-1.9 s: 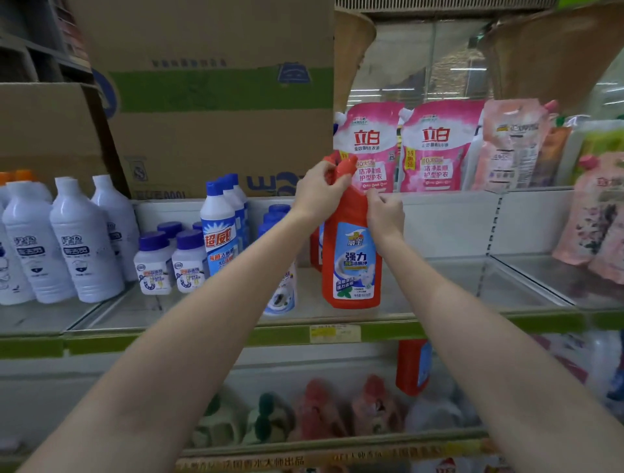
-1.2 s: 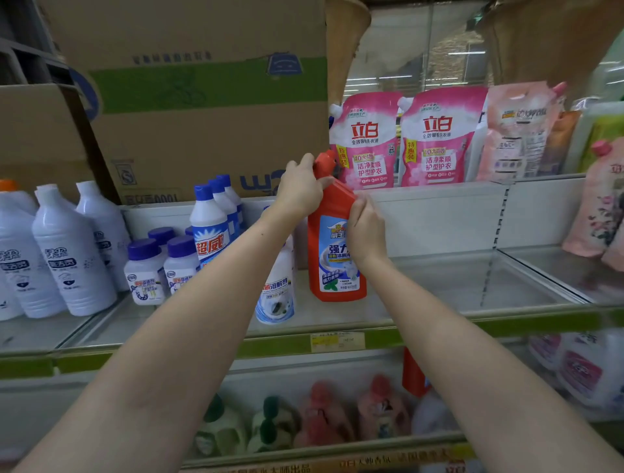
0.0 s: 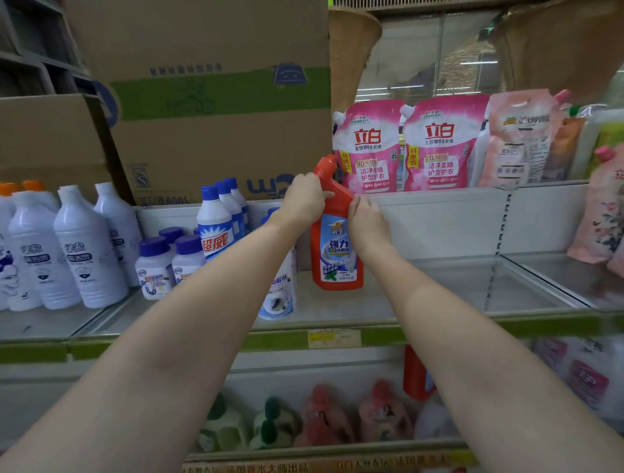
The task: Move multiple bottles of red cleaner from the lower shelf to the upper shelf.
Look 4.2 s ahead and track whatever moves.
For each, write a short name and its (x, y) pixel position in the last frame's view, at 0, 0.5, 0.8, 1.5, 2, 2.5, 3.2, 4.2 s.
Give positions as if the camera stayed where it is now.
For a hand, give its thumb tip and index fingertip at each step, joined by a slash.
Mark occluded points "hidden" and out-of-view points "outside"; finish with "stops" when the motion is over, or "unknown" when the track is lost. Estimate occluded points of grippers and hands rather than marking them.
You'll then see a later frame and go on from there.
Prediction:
red cleaner bottle with blue label: (418, 369) (418, 369) (418, 369) (418, 369) (426, 357) (415, 359) (351, 388) (347, 387)
left hand: (332, 191)/(317, 189) (341, 252)/(331, 259) (349, 336)/(340, 337) (397, 395)/(393, 392) (422, 383)/(403, 366) (401, 380)/(402, 373) (327, 402)/(327, 398) (352, 344)/(342, 343)
right hand: (358, 196)/(355, 207) (367, 261)/(373, 261) (369, 331)/(377, 331) (436, 403)/(438, 396) (432, 390)/(430, 380) (413, 401)/(414, 369) (355, 435)/(362, 397) (373, 356)/(355, 375)

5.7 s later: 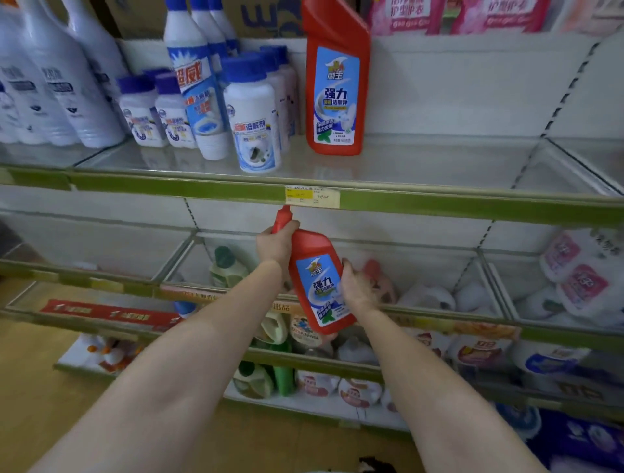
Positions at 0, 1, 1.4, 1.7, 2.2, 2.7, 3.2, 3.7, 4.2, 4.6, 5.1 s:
red cleaner bottle with blue label: (318, 279) (276, 197) (311, 106) (329, 93) (333, 99) (335, 98) (339, 94) (339, 94) (331, 89) stops
left hand: (298, 222)/(291, 230) (260, 77)/(248, 106) outside outside outside outside outside outside (315, 25)/(297, 22) (196, 109)/(188, 115) (51, 127)/(48, 135)
right hand: (350, 261)/(340, 276) (328, 206)/(294, 225) (369, 121)/(335, 142) (382, 103)/(352, 120) (379, 107)/(347, 124) (379, 108)/(348, 123) (385, 113)/(359, 125) (384, 114)/(362, 128) (348, 116)/(358, 121) (230, 123)/(240, 126) (102, 131)/(111, 129)

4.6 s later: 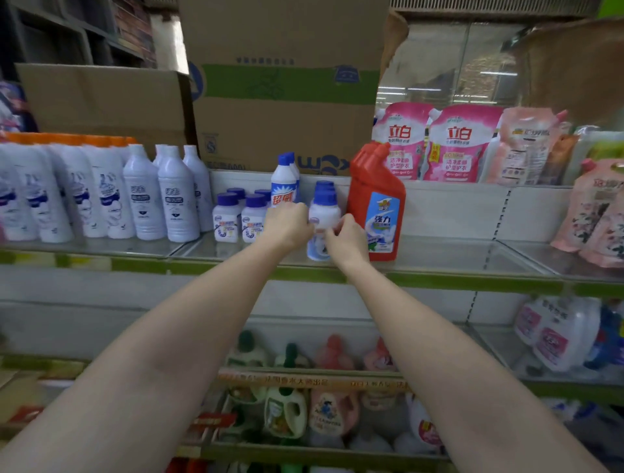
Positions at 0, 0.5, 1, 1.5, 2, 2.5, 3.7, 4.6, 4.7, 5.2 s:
left hand: (307, 221)/(300, 224) (199, 229)/(196, 234) (94, 216)/(91, 219) (10, 203)/outside (24, 218)/(32, 205) (22, 221)/(29, 219) (24, 219)/(30, 217) (56, 205)/(45, 209) (78, 207)/(64, 211) (149, 220)/(138, 223)
right hand: (329, 230)/(335, 231) (238, 232)/(245, 231) (135, 214)/(138, 213) (45, 218)/(65, 211) (37, 218)/(73, 202) (42, 220)/(74, 206) (42, 220)/(72, 206) (96, 220)/(98, 218) (118, 221)/(117, 220) (168, 222)/(195, 216)

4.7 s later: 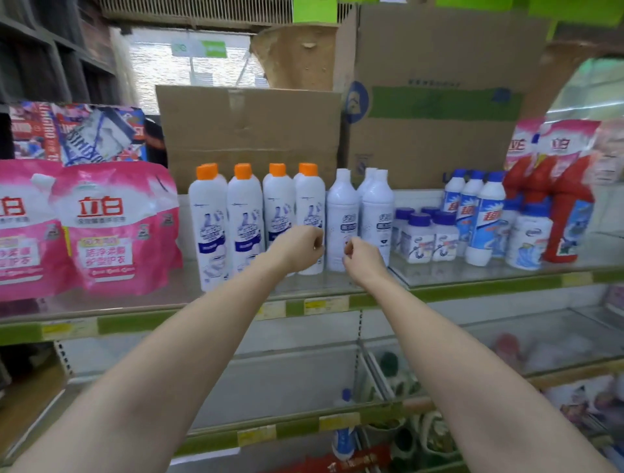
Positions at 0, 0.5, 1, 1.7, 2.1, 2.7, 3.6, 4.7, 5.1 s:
left hand: (317, 246)/(311, 252) (355, 251)/(347, 256) (356, 250)/(351, 256) (386, 236)/(387, 241) (427, 240)/(425, 213) (422, 245)/(424, 220) (485, 240)/(480, 236) (487, 250)/(469, 238) (492, 250)/(476, 241)
right hand: (347, 256)/(346, 255) (372, 250)/(388, 241) (373, 250)/(388, 244) (423, 241)/(424, 233) (448, 244)/(449, 210) (447, 243)/(442, 212) (521, 247)/(519, 239) (520, 255)/(539, 217) (524, 254)/(536, 231)

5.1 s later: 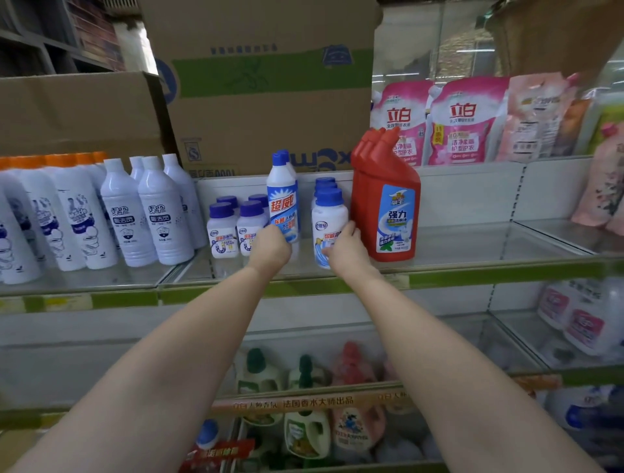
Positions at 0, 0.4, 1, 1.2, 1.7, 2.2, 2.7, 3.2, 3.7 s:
red cleaner bottle with blue label: (392, 205) (392, 205) (391, 202) (389, 204) (384, 204) stops
left hand: (289, 244)/(278, 234) (320, 243)/(318, 239) (388, 241)/(374, 229) (397, 235)/(374, 223) (398, 231)/(377, 213) (393, 231)/(370, 216) (389, 232)/(366, 216) (386, 230)/(365, 216) (374, 232)/(363, 226)
right hand: (324, 250)/(352, 222) (348, 250)/(358, 234) (392, 233)/(409, 217) (400, 227)/(417, 213) (395, 220)/(406, 213) (394, 222)/(407, 213) (396, 225)/(405, 212) (394, 226)/(404, 214) (397, 225)/(412, 218)

